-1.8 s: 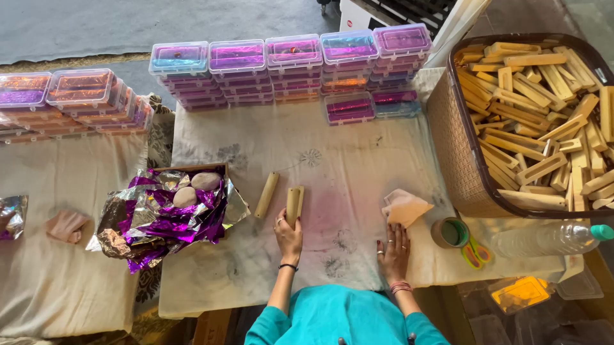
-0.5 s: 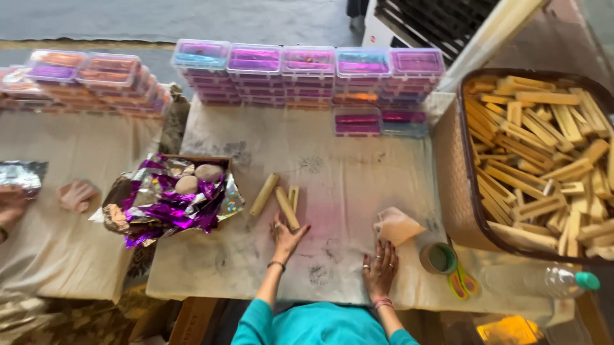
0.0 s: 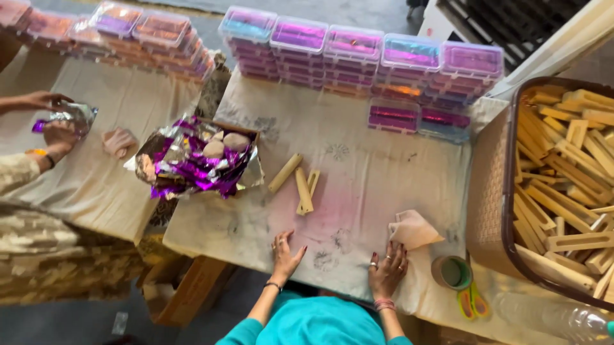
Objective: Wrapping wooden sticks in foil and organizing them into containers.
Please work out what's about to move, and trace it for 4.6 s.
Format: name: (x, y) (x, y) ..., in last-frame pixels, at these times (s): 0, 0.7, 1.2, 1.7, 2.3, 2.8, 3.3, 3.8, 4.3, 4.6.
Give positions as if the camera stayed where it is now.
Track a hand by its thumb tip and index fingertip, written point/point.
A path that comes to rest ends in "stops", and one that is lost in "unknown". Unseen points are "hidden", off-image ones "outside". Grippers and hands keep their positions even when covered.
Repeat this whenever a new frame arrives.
purple and silver foil sheet: hidden hidden hidden hidden (178, 145) (175, 139) (152, 134) (177, 146) (163, 128) (194, 137)
left hand: (306, 245)/(292, 229) (209, 182)/(210, 178) (148, 156)/(148, 160) (153, 149)/(150, 149) (218, 168)/(208, 173) (158, 146)/(155, 152) (121, 127)/(117, 137) (198, 164)/(172, 152) (139, 136)/(138, 135) (215, 177)/(205, 168)

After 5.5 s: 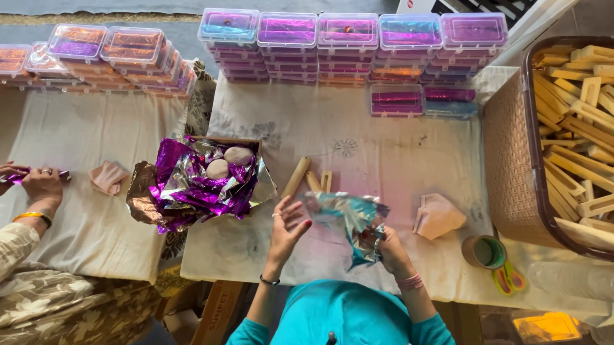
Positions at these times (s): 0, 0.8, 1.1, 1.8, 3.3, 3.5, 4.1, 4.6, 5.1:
pair of grooved wooden sticks: (319, 182) (319, 182) (319, 182) (319, 182) (319, 182) (319, 182) (319, 182) (349, 173) (383, 182)
purple and silver foil sheet: (363, 228) (356, 202) (358, 172) (369, 168) (379, 181) (379, 181) (379, 181) (381, 177) (385, 182)
purple and silver foil sheet: (333, 209) (287, 201) (284, 211) (288, 240) (292, 247) (291, 242) (287, 204) (288, 193) (288, 193)
left hand: (309, 222)/(296, 204) (285, 226)/(280, 226) (271, 233)/(266, 231) (268, 250)/(260, 236) (300, 263)/(292, 241) (301, 258)/(291, 236) (302, 212)/(286, 194) (327, 228)/(319, 213) (363, 215)/(370, 192)
right hand: (366, 235)/(363, 231) (375, 198)/(380, 197) (368, 189)/(383, 173) (359, 213)/(355, 210) (302, 186)/(289, 169) (292, 189)/(286, 183) (298, 188)/(295, 182) (333, 182)/(350, 163) (382, 199)/(392, 189)

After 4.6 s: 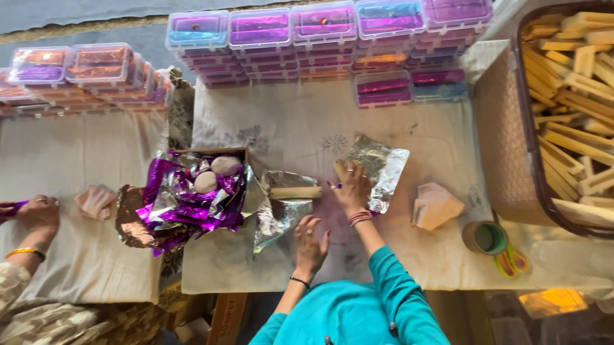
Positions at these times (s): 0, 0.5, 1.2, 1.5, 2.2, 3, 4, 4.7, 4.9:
pair of grooved wooden sticks: (342, 174) (378, 177) (371, 189) (355, 188) (355, 183) (356, 186) (352, 190) (353, 203) (352, 197)
purple and silver foil sheet: (377, 173) (381, 177) (380, 177) (362, 182) (352, 193) (351, 192) (346, 181) (346, 179) (346, 175)
left hand: (326, 232)/(316, 218) (361, 214)/(366, 190) (367, 212)/(364, 193) (339, 214)/(343, 206) (334, 230)/(336, 222) (332, 226)/(332, 223) (345, 224)/(346, 220) (338, 217)/(338, 213) (336, 207)/(334, 201)
right hand: (328, 183)/(343, 163) (379, 195)/(389, 184) (379, 203)/(383, 188) (368, 198)/(366, 182) (372, 196)/(373, 182) (375, 197)/(375, 184) (377, 195)/(373, 182) (373, 205)/(368, 191) (372, 201)/(370, 189)

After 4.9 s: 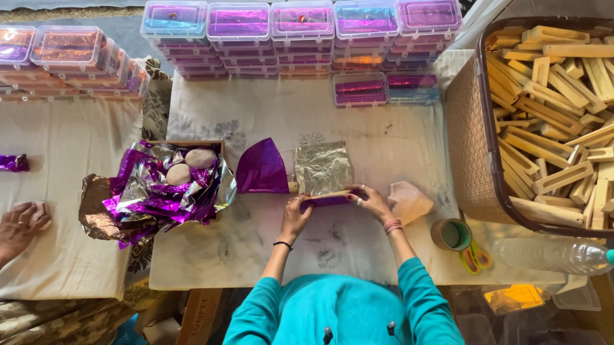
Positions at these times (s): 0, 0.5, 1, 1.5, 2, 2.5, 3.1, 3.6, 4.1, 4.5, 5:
purple and silver foil sheet: (323, 173) (326, 178) (323, 180) (331, 184) (326, 186) (324, 185) (326, 182) (329, 180) (327, 178) stops
left hand: (312, 205)/(310, 199) (310, 196)/(306, 193) (305, 198)/(295, 193) (321, 212)/(325, 200) (321, 218)/(310, 203) (319, 213)/(318, 198) (320, 198)/(317, 188) (326, 196)/(320, 176) (326, 189)/(319, 169) (326, 186)/(319, 161) (326, 178)/(315, 158)
right hand: (347, 201)/(346, 188) (350, 195)/(354, 193) (335, 210)/(332, 195) (339, 215)/(337, 199) (338, 215)/(334, 202) (335, 207)/(334, 194) (334, 200)/(338, 186) (337, 188)/(343, 181) (333, 188)/(338, 174) (332, 178)/(334, 156) (331, 174)/(337, 156)

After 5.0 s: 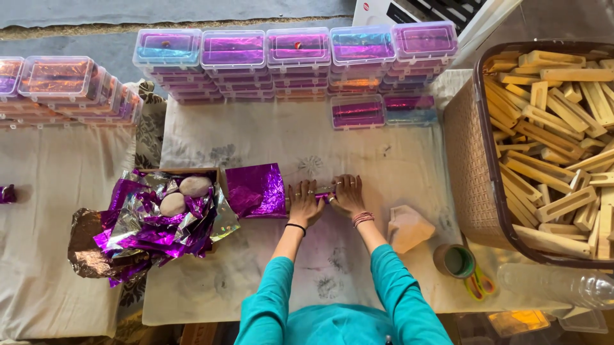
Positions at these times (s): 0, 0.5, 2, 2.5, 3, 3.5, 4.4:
wooden stick: (290, 207) (290, 207) (290, 207) (278, 207) (266, 209) (289, 210) (321, 203)
purple and silver foil sheet: (325, 196) (326, 193) (358, 170) stops
purple and silver foil sheet: (255, 190) (255, 190) (255, 190) (257, 204) (254, 228) (270, 226) (324, 199)
left hand: (324, 198)/(313, 179) (323, 199)/(313, 180) (318, 231)/(304, 218) (266, 212)/(257, 209) (252, 261)/(255, 256) (294, 259)/(291, 259) (333, 239)/(336, 239)
right hand: (329, 194)/(334, 177) (330, 202)/(332, 186) (353, 184)/(377, 172) (287, 219)/(290, 192) (282, 220)/(279, 210) (304, 218)/(297, 206) (337, 215)/(332, 200)

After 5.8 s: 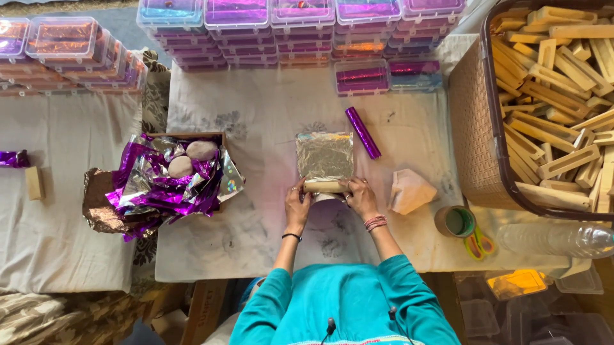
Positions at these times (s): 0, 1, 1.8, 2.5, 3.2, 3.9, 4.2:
left hand: (308, 193)/(303, 177) (308, 195)/(308, 189) (309, 184)/(306, 183) (309, 184)/(305, 183) (315, 191)/(314, 183) (315, 191)/(311, 176) (319, 187)/(312, 172)
right hand: (345, 191)/(340, 180) (345, 196)/(340, 184) (347, 185)/(348, 183) (339, 191)/(338, 185) (332, 192)/(329, 181) (332, 178)/(335, 173) (332, 173)/(336, 170)

